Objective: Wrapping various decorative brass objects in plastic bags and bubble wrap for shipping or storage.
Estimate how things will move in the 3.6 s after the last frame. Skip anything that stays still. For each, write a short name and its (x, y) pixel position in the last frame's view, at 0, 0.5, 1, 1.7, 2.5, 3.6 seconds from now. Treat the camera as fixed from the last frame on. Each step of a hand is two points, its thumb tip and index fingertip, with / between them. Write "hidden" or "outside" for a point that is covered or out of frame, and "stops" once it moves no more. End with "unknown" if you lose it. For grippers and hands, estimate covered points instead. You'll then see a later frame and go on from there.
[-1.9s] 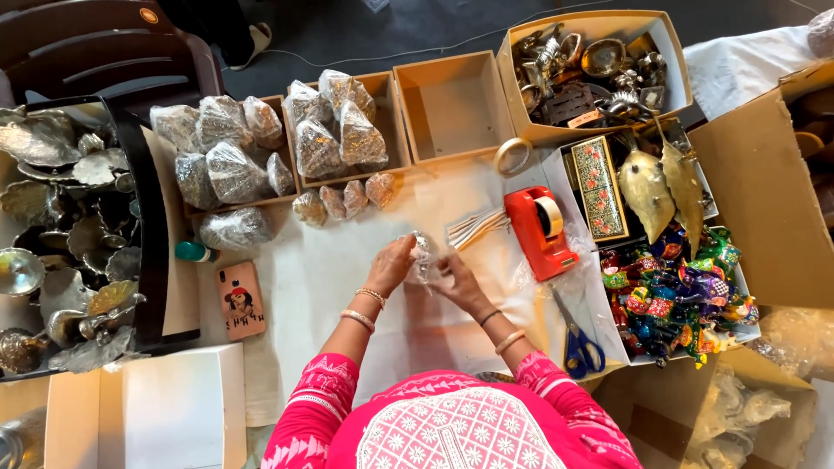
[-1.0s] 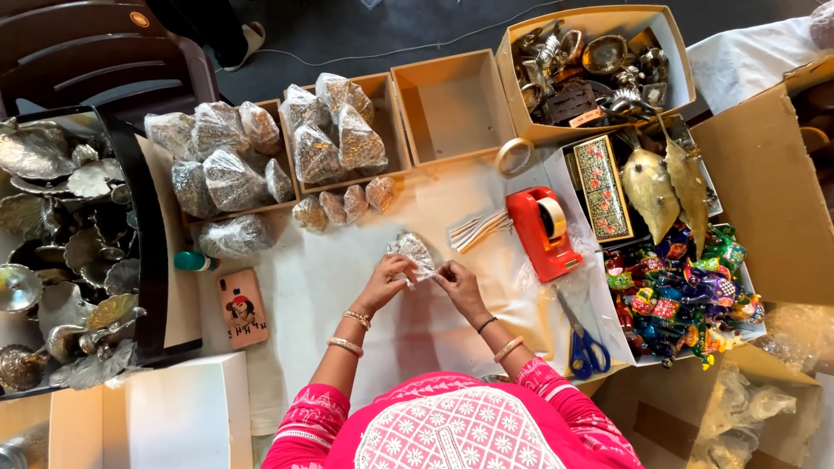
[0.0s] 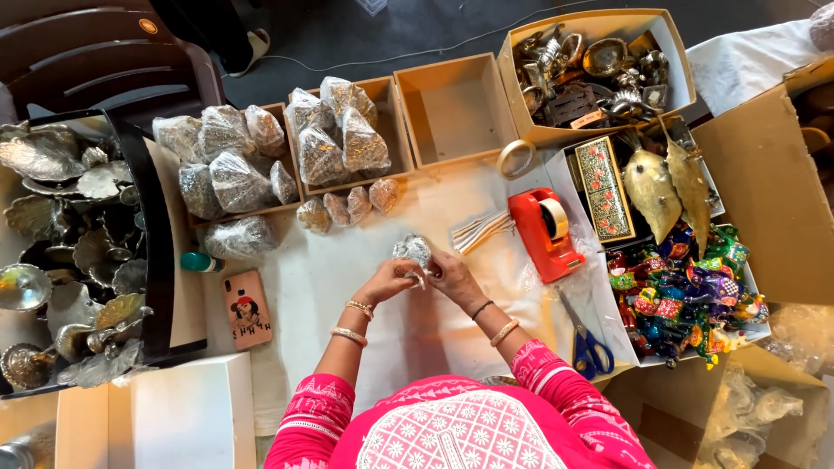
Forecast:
left hand: (415, 283)/(422, 281) (424, 262)/(425, 250) (417, 272)/(413, 265) (416, 268)/(416, 260) (404, 260)/(408, 254) (416, 288)/(417, 267)
right hand: (426, 276)/(427, 258) (422, 271)/(426, 258) (429, 257)/(437, 246) (422, 270)/(424, 263) stops

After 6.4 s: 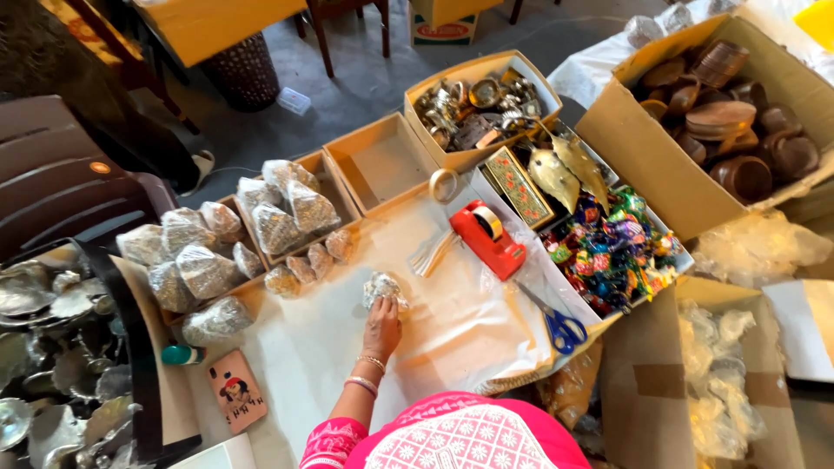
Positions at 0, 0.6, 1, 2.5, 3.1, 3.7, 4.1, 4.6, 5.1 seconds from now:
right hand: (519, 466)/outside (526, 284)/(526, 290) (510, 238)/(513, 235) (523, 266)/(524, 266) (403, 288)/(409, 287) (393, 292)/(392, 276) (395, 295)/(404, 279) (401, 296)/(402, 285) (402, 296)/(404, 291)

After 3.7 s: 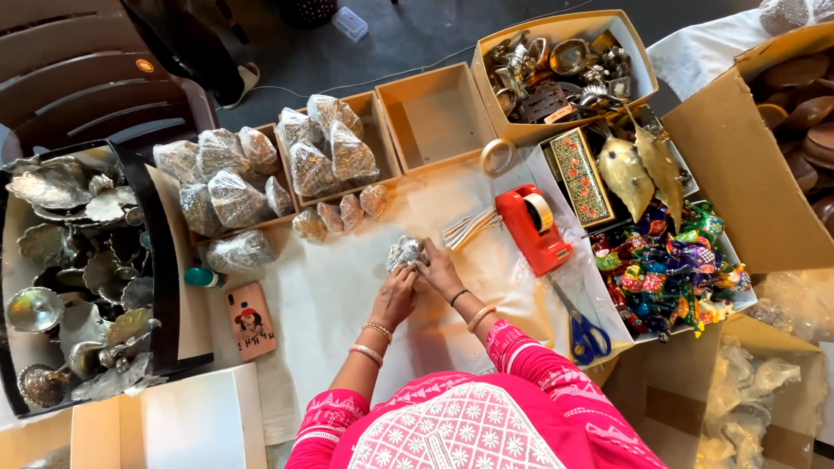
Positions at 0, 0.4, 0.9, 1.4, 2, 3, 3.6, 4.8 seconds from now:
left hand: (412, 290)/(418, 270) (411, 292)/(418, 274) (412, 290)/(418, 265) (410, 291)/(417, 266) (407, 283)/(411, 262) (395, 283)/(404, 261) (402, 283)/(408, 262) (402, 281)/(412, 264)
right hand: (416, 262)/(419, 245) (417, 264)/(430, 249) (422, 265)/(426, 254) (423, 265)/(426, 260) (420, 262)/(424, 254) (414, 275)/(407, 262) (436, 270)/(440, 251) (563, 246)/(568, 239)

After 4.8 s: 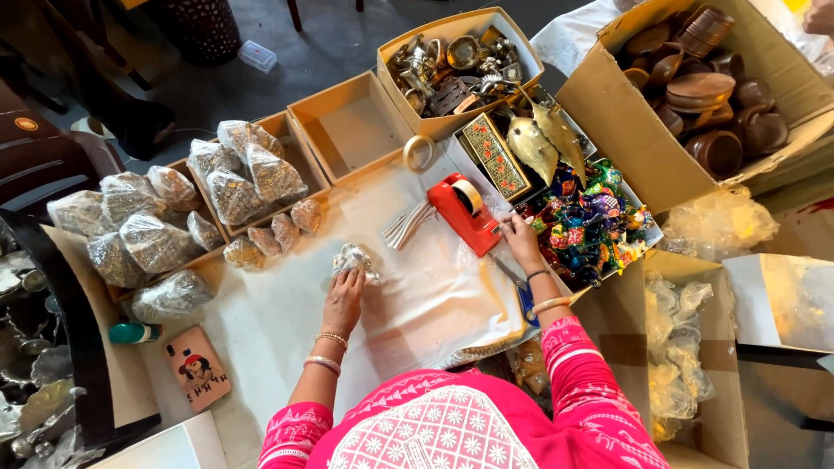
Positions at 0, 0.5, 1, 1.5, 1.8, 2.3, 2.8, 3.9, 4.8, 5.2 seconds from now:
left hand: (355, 289)/(362, 271) (355, 289)/(361, 271) (354, 291)/(360, 271) (354, 291)/(362, 272) (354, 290)/(361, 272) (352, 292)/(360, 272) (352, 293)/(361, 274) (349, 297)/(358, 274) (331, 284)/(324, 264) (354, 281)/(342, 251)
right hand: (501, 225)/(505, 218) (502, 234)/(501, 235) (418, 265)/(420, 266) (353, 259)/(357, 253) (354, 260)/(359, 244) (355, 266)/(355, 249) (358, 267)/(353, 251) (364, 285)/(359, 262) (369, 276)/(361, 264) (379, 260)/(364, 264)

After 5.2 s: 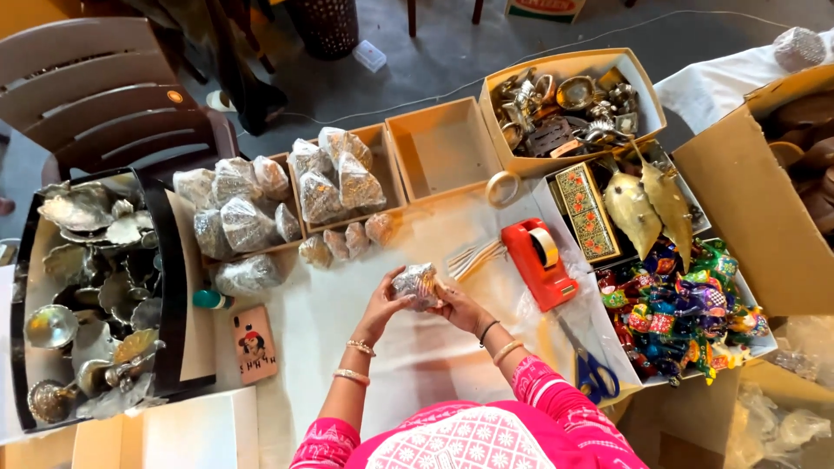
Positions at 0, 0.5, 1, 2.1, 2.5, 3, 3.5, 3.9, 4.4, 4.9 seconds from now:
plastic-wrapped shell-shaped metal ornament: (417, 287) (411, 304) (363, 290) (286, 265) (288, 266) stops
left hand: (412, 300)/(406, 267) (404, 306)/(399, 287) (356, 294)/(347, 281) (301, 266)/(274, 262) (299, 284)/(278, 274) (306, 288)/(283, 289) (417, 361)/(407, 329) (423, 364)/(416, 332) (422, 362)/(416, 331) (416, 352)/(410, 324)
right hand: (439, 283)/(423, 283) (436, 289)/(419, 297) (463, 286)/(463, 280) (464, 292)/(462, 284) (464, 291)/(461, 283) (463, 287)/(462, 281) (464, 288)/(463, 281) (466, 310)/(470, 286) (486, 366)/(488, 339) (489, 366)/(484, 337)

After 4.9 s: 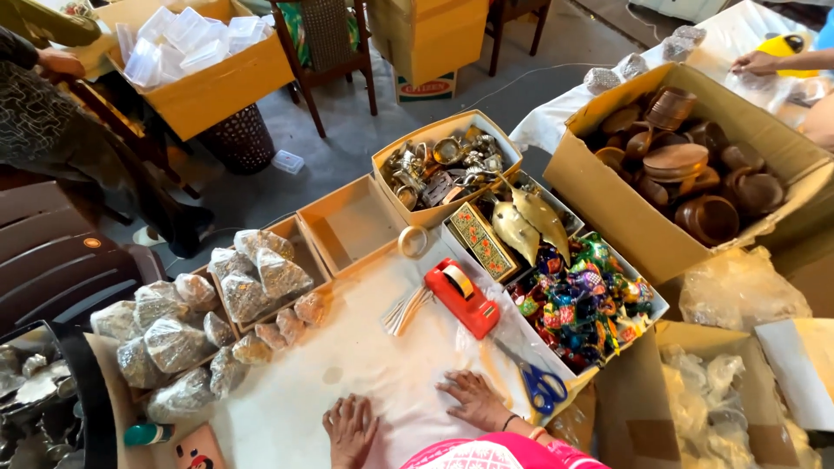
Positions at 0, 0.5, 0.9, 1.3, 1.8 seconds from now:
left hand: (377, 421)/(366, 393) (380, 396)/(368, 373) (386, 395)/(373, 376) unknown
right hand: (448, 412)/(436, 384) (444, 309)/(443, 305) (436, 175)/(435, 164) (415, 170)/(412, 162) (447, 172)/(442, 166)

